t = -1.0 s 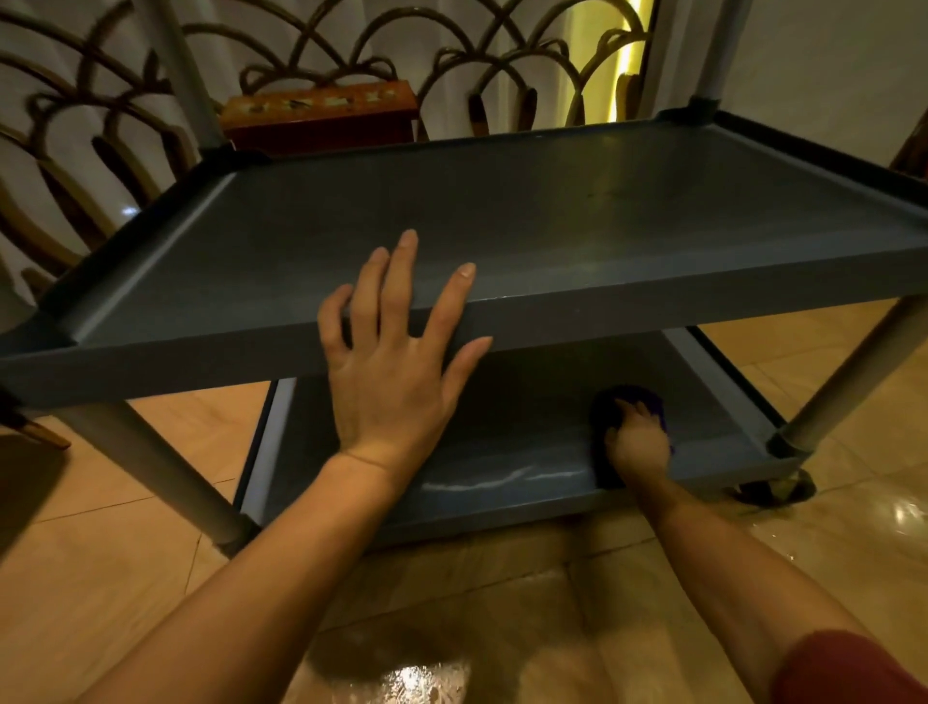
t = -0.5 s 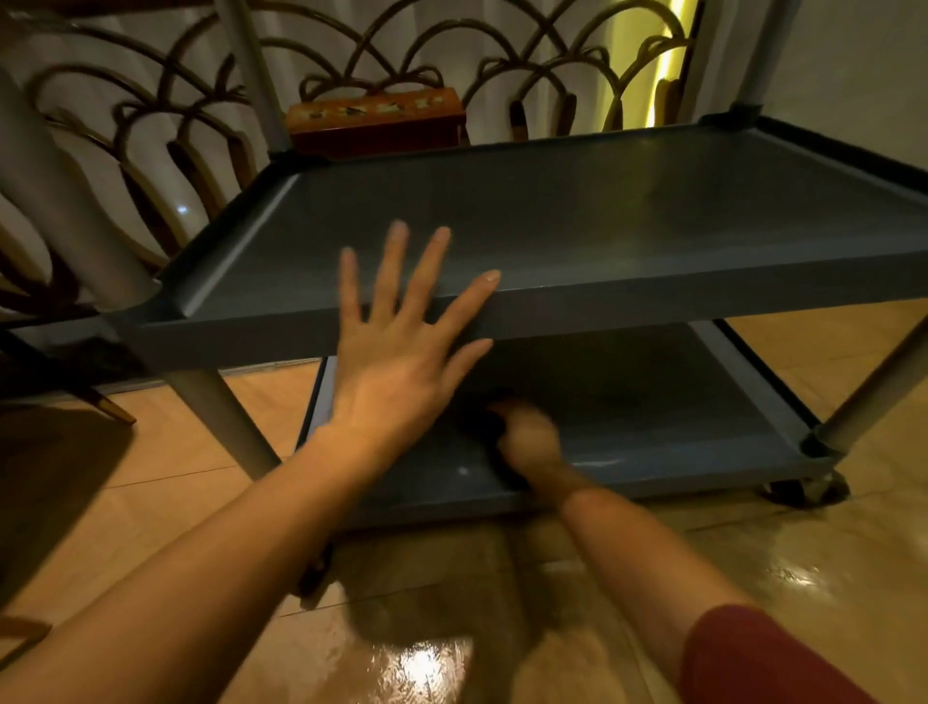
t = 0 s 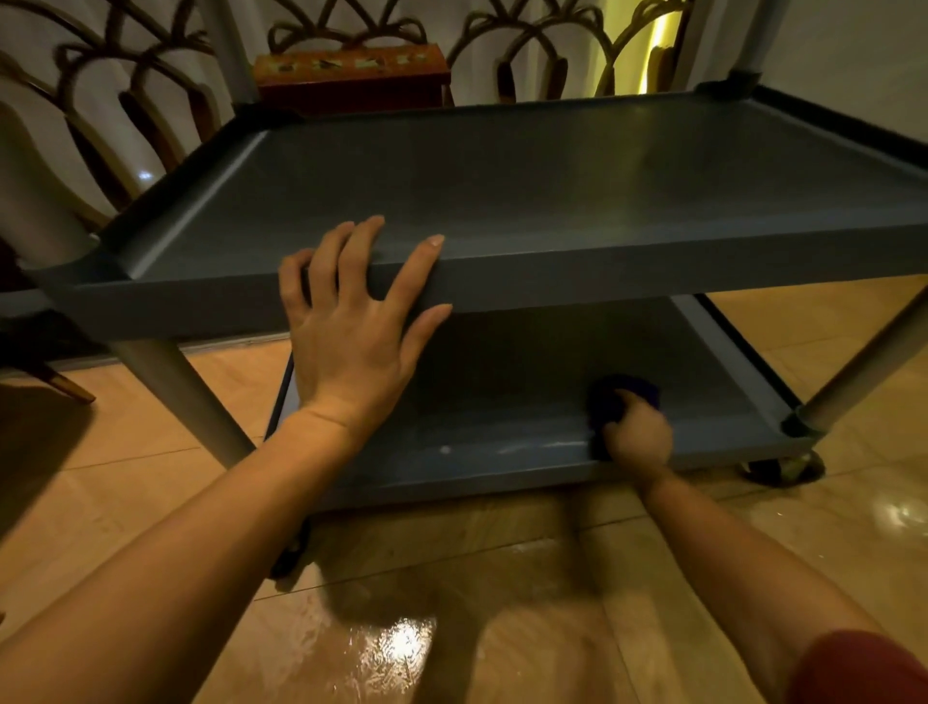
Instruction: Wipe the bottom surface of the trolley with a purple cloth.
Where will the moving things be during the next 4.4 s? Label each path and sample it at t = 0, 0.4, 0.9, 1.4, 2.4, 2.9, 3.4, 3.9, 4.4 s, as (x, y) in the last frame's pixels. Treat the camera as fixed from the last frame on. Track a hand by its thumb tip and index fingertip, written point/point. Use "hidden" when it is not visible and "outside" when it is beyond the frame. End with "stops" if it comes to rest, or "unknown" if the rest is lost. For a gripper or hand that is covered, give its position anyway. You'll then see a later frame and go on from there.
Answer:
purple cloth: (616, 406) (452, 430) (609, 379) hidden hidden (646, 414) (756, 398) outside hidden
left hand: (435, 295)/(416, 231) (395, 308)/(387, 229) (408, 286)/(371, 245) (395, 292)/(374, 236) (620, 300)/(622, 215) (603, 294)/(617, 225) (615, 372)/(620, 262) unknown
right hand: (611, 428)/(618, 398) (455, 445)/(454, 417) (586, 385)/(606, 367) (365, 430)/(358, 421) (467, 444)/(459, 420) (677, 432)/(662, 415) (784, 394)/(769, 370) outside unknown

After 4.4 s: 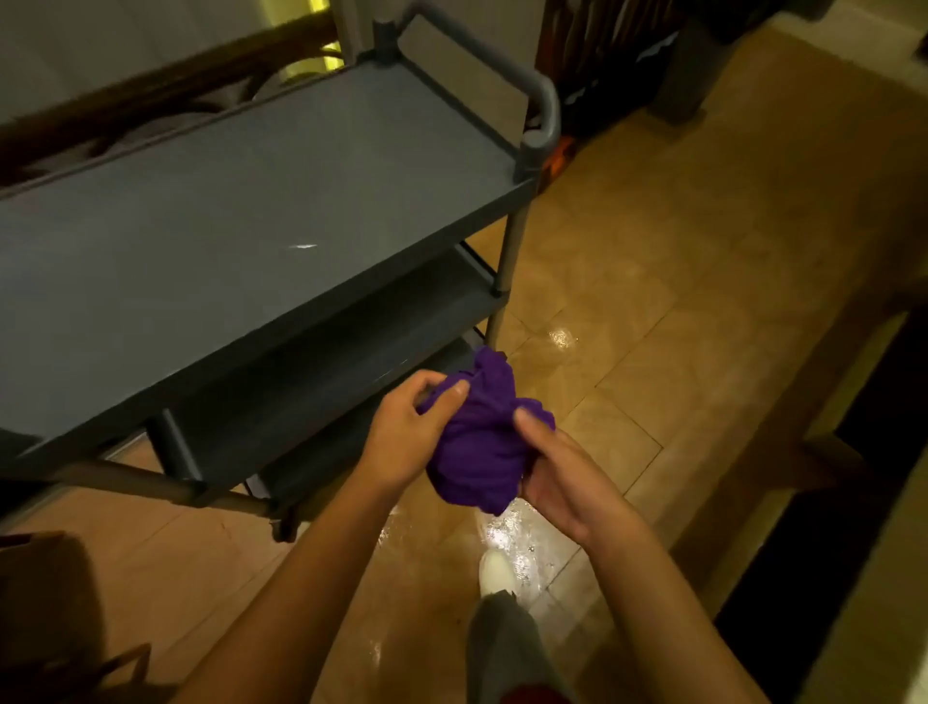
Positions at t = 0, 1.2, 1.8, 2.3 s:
purple cloth: (481, 433) (640, 65) outside outside
left hand: (464, 384)/(465, 388) (628, 13)/(601, 34) outside outside
right hand: (510, 407)/(488, 405) (669, 18)/(659, 33) outside outside

